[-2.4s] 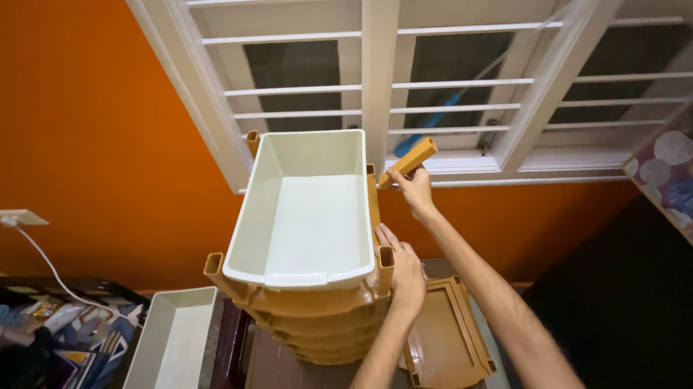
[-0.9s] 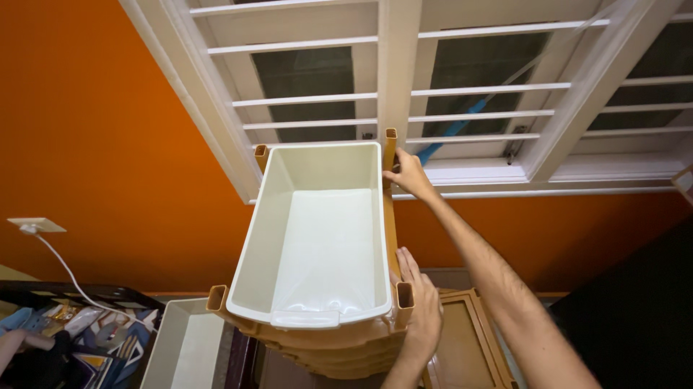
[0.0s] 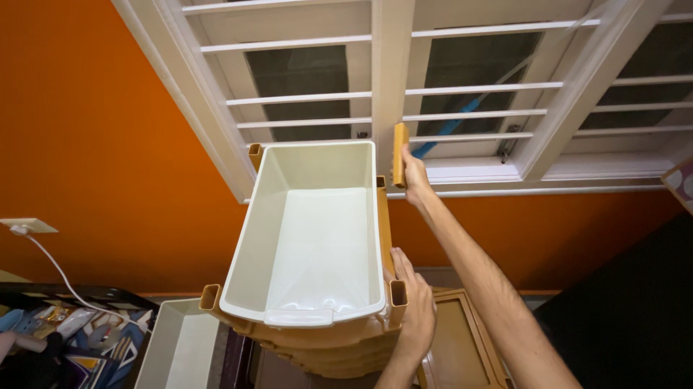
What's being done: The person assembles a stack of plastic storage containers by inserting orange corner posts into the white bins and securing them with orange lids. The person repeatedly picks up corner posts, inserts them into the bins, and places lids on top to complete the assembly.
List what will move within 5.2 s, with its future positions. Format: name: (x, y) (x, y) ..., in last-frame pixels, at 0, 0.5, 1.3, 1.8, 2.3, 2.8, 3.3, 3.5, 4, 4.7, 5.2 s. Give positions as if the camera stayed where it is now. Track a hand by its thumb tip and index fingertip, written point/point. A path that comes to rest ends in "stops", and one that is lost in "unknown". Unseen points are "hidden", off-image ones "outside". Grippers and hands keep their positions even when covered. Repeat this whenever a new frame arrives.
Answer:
orange corner post: (400, 155) (397, 159) (381, 160) (380, 157) (416, 137) outside hidden hidden hidden outside outside
orange corner post: hidden hidden hidden hidden hidden outside outside outside outside outside (487, 226)
left hand: (424, 294)/(405, 271) (420, 299)/(407, 272) (410, 296)/(403, 275) (411, 293)/(403, 271) (420, 291)/(403, 282) (492, 278)/(467, 263) outside outside outside outside (464, 229)/(449, 215)
right hand: (405, 146)/(394, 155) (386, 157)/(408, 143) (375, 176)/(380, 153) (376, 172)/(382, 151) (401, 149)/(413, 122) outside outside outside outside outside (476, 248)/(473, 222)

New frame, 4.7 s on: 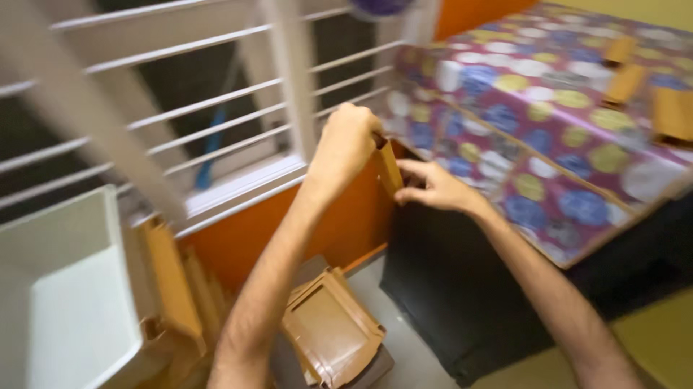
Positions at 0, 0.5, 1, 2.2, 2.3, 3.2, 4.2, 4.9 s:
orange corner post: (388, 168) (261, 209) (201, 196) (161, 194) (161, 193) (416, 42) outside outside
orange corner post: (624, 85) (624, 85) (624, 85) (624, 85) (624, 85) (624, 85) hidden (662, 74)
left hand: (375, 133)/(383, 132) (233, 221)/(219, 215) (220, 290)/(188, 280) (210, 288)/(182, 291) (214, 286)/(187, 289) (240, 269)/(218, 284) (578, 113)/(574, 100) (640, 87)/(629, 86)
right hand: (399, 196)/(388, 170) (263, 232)/(254, 211) (194, 213)/(197, 199) (167, 213)/(163, 195) (168, 212)/(164, 194) (404, 68)/(436, 40) (632, 77)/(656, 64) (675, 69)/(669, 72)

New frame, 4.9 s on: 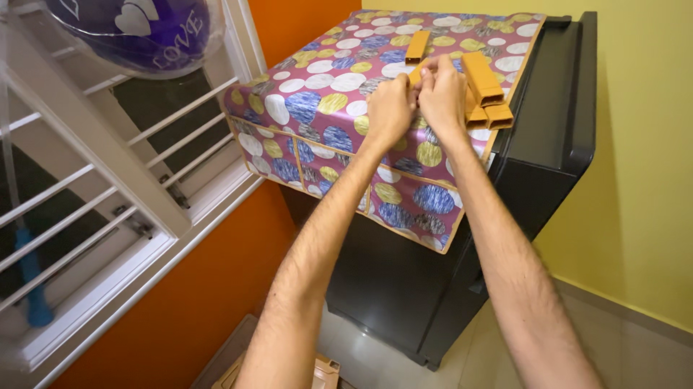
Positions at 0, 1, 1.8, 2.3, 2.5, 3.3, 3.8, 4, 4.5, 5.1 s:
orange corner post: (420, 73) (78, 348) outside outside outside outside outside outside outside outside
left hand: (413, 87)/(406, 87) (72, 369)/(101, 359) outside outside outside outside outside outside outside outside
right hand: (425, 67)/(424, 70) (89, 367)/(71, 334) outside outside outside outside outside outside outside outside

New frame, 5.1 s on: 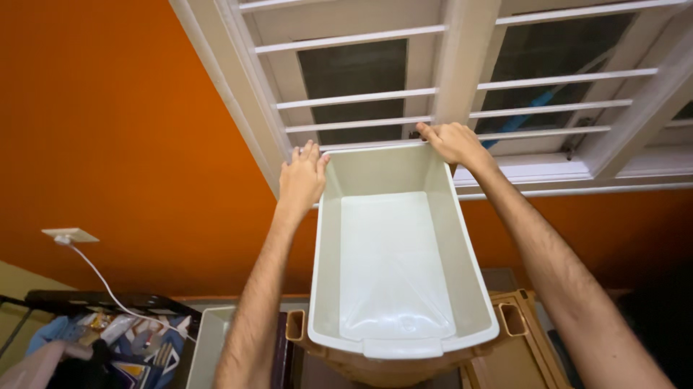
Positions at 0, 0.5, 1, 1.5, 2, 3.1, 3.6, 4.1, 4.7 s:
orange open-frame lid: (507, 348) (507, 348) (507, 348) (507, 348) (507, 348) (531, 349) (534, 353) (565, 339) outside
left hand: (326, 159)/(316, 147) (311, 225)/(297, 194) (340, 296)/(307, 259) (350, 325)/(331, 311) outside outside outside (518, 385)/(500, 378) outside
right hand: (421, 126)/(426, 140) (464, 217)/(443, 181) (452, 312)/(444, 254) (568, 307)/(535, 268) (658, 386)/(643, 380) outside/(578, 376) outside/(574, 378) (617, 371)/(614, 356) outside

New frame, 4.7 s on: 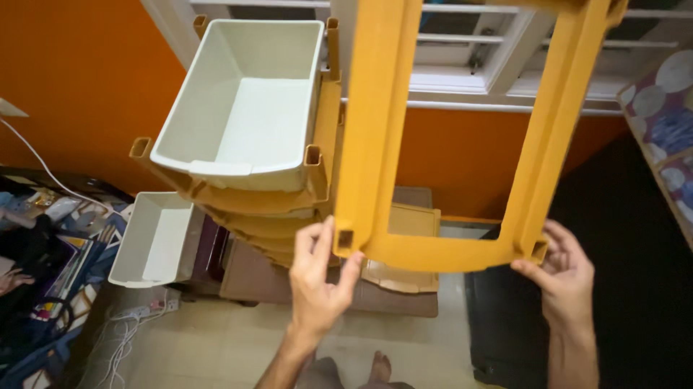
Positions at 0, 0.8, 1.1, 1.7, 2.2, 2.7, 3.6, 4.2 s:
orange open-frame lid: (460, 119) (221, 76) (209, 64) (225, 45) (225, 49) (225, 59) (232, 85) (224, 85)
left hand: (356, 256)/(332, 221) (116, 144)/(91, 114) (103, 111)/(86, 84) (87, 40)/(71, 10) (95, 50)/(81, 22) (114, 92)/(108, 66) (146, 151)/(140, 121) (141, 159)/(136, 129)
right hand: (513, 266)/(536, 225) (326, 169)/(335, 144) (300, 138)/(305, 106) (298, 77)/(307, 53) (294, 76)/(299, 54) (320, 109)/(318, 78) (328, 164)/(326, 129) (324, 171)/(322, 138)

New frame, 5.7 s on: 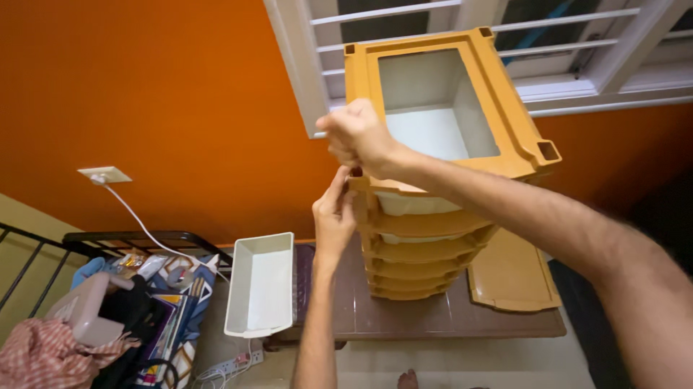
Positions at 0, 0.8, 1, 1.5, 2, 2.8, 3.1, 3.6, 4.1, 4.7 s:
orange open-frame lid: (435, 108) (431, 107) (431, 112) (437, 123) (437, 118) (431, 139) (426, 152) (426, 162) (430, 141) (436, 114)
left hand: (346, 193)/(343, 163) (349, 187)/(354, 176) (351, 187)/(340, 167) (353, 194)/(352, 183) (353, 190)/(354, 188) (351, 50)/(343, 55) (353, 51)/(343, 56) (354, 56)/(348, 61) (368, 29)/(349, 36) (407, 155)/(374, 127)
right hand: (328, 121)/(359, 137) (306, 147)/(334, 164) (306, 147)/(333, 165) (488, 119)/(505, 111) (491, 132)/(505, 104) (479, 33)/(497, 47) (460, 24)/(475, 35) (458, 44)/(470, 56) (474, 14)/(487, 17) (474, 166)/(473, 121)

